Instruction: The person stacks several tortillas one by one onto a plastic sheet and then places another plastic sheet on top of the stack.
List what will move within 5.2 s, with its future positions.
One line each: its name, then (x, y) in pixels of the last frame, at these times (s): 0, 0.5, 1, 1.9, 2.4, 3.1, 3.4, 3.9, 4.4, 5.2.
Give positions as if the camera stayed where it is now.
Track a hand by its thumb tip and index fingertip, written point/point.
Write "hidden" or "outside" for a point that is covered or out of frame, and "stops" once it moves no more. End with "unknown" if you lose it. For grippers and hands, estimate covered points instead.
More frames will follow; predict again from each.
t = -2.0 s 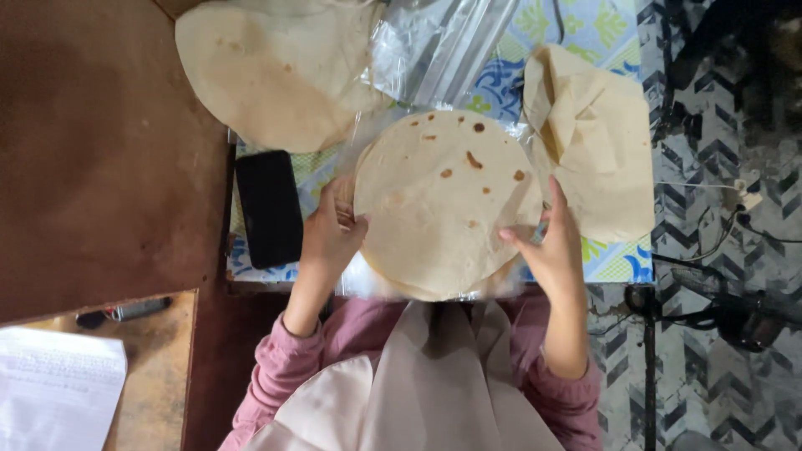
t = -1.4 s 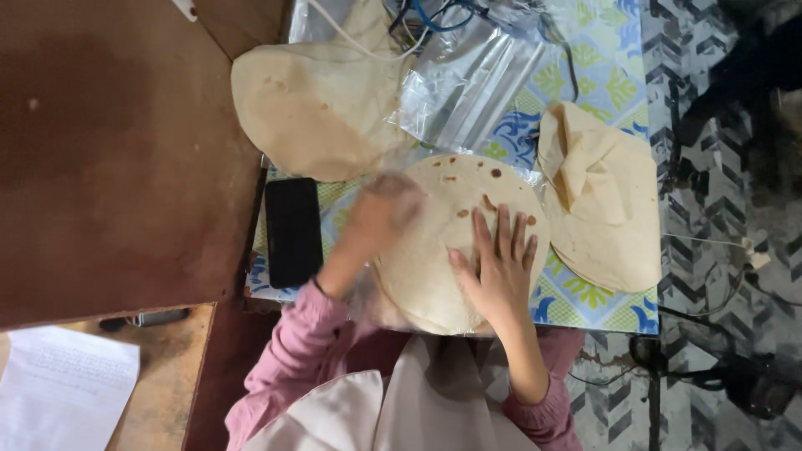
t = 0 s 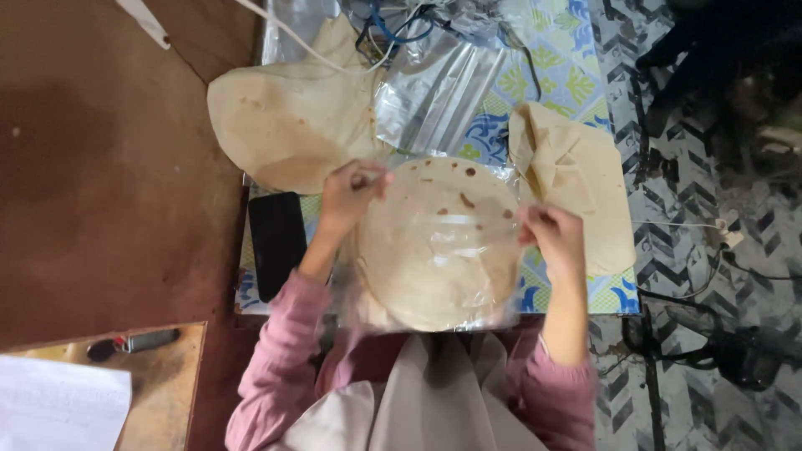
pale tortilla with a few light spots: (570, 182) (570, 182) (570, 182) (570, 182) (571, 187) (477, 246) (441, 251) (447, 240) (446, 237) (435, 238)
left hand: (382, 181)/(380, 174) (365, 251)/(342, 209) (357, 270)/(326, 231) (417, 246)/(419, 217) (445, 261)/(431, 206) (356, 210)/(420, 210) (378, 215)/(395, 206) (374, 216)/(363, 166) (381, 269)/(356, 211) (365, 235)/(331, 195)
right hand: (525, 211)/(522, 211) (514, 252)/(549, 207) (508, 279)/(534, 229) (452, 242)/(457, 207) (552, 185)/(573, 168) (539, 181)/(522, 174) (488, 239)/(486, 193) (515, 227)/(525, 180) (511, 274)/(534, 222) (508, 257)/(527, 221)

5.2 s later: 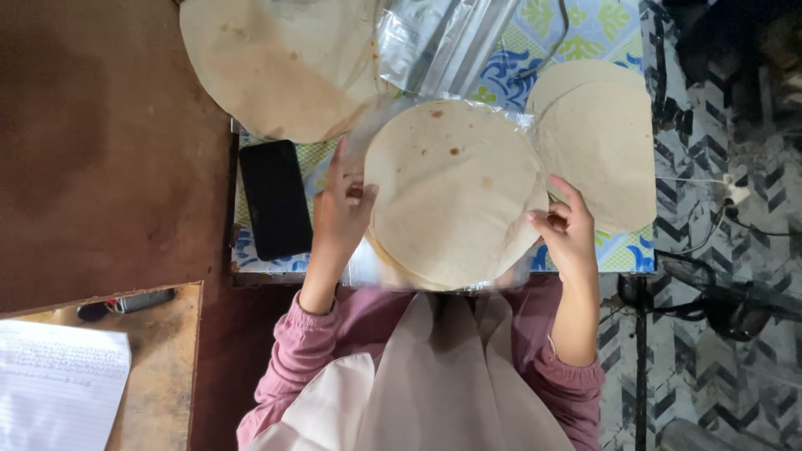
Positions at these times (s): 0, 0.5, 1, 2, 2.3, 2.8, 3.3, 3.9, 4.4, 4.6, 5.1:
pale tortilla with a few light spots: (455, 193) (460, 187) (454, 171) (290, 55) stops
tortilla with a cluster of tiny specks: (595, 154) (595, 154) (595, 154) (595, 154) (615, 159) (617, 167) (666, 203) (534, 171) (464, 191) (460, 192) (450, 184)
left hand: (376, 187)/(338, 139) (388, 175)/(363, 138) (402, 128)/(392, 123) (460, 209)/(459, 157) (459, 209)/(459, 158) (455, 211)/(456, 161) (453, 209)/(453, 157) (413, 193)/(421, 170) (390, 179)/(386, 125) (380, 173)/(363, 121) (364, 191)/(349, 160)
right hand: (529, 217)/(553, 178) (537, 207)/(560, 176) (518, 214)/(529, 186) (554, 155)/(565, 137) (545, 170)/(558, 140) (591, 162)/(592, 153) (715, 227)/(710, 203) (705, 156)/(667, 117) (552, 179)/(541, 158) (533, 187)/(536, 159) (523, 205)/(545, 174)

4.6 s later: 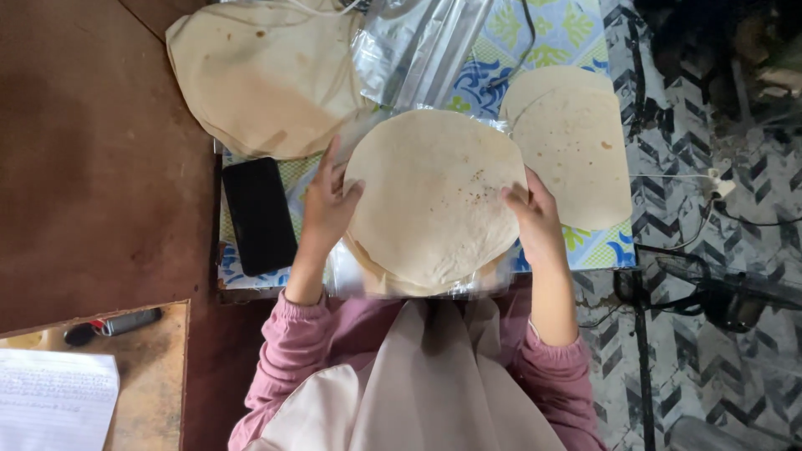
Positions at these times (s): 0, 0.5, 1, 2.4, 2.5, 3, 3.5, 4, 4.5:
tortilla with a cluster of tiny specks: (435, 198) (426, 191) (424, 212) stops
clear plastic sheet: hidden hidden hidden (435, 50) (435, 62) (446, 195) (489, 335) (416, 212) (416, 222)
left hand: (359, 186)/(338, 137) (345, 204)/(328, 175) (360, 124)/(360, 101) (448, 93)/(455, 69) (439, 80)/(447, 74) (427, 162)/(438, 67) (373, 299)/(380, 288) (340, 172)/(339, 188) (339, 222)/(337, 240)
right hand: (509, 189)/(510, 162) (502, 207)/(520, 176) (524, 194)/(526, 179) (477, 63)/(461, 58) (480, 65)/(463, 65) (574, 216)/(556, 192) (684, 279)/(678, 261) (498, 144)/(517, 126) (507, 226)/(545, 182)

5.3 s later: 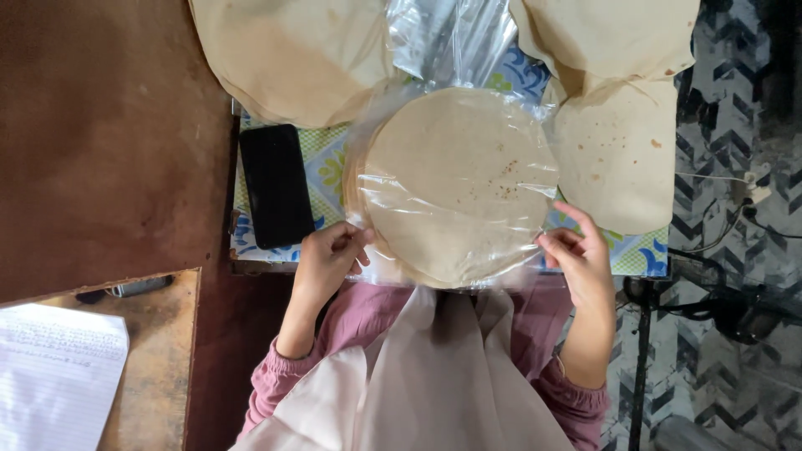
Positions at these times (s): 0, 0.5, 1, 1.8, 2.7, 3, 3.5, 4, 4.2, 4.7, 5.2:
tortilla with scattered specks and an orange spot: (614, 153) (614, 153) (614, 153) (601, 157) (640, 170) (615, 223) (630, 365) (468, 190) (467, 184) (469, 186) (462, 187)
left hand: (368, 234)/(368, 242) (367, 233)/(349, 210) (454, 208)/(432, 145) (444, 206)/(425, 145) (443, 207)/(426, 147) (448, 207)/(431, 145) (525, 385)/(553, 342) (406, 179)/(381, 131) (398, 172)/(375, 125) (439, 164)/(416, 110) (417, 90)/(410, 51)
right hand: (545, 240)/(560, 204) (538, 247)/(575, 194) (560, 179)/(587, 148) (652, 119)/(668, 106) (638, 155)/(640, 136) (637, 243)/(635, 233) (738, 336)/(729, 334) (529, 175)/(545, 133) (536, 166)/(550, 135) (526, 168)/(526, 138) (461, 190)/(486, 131)

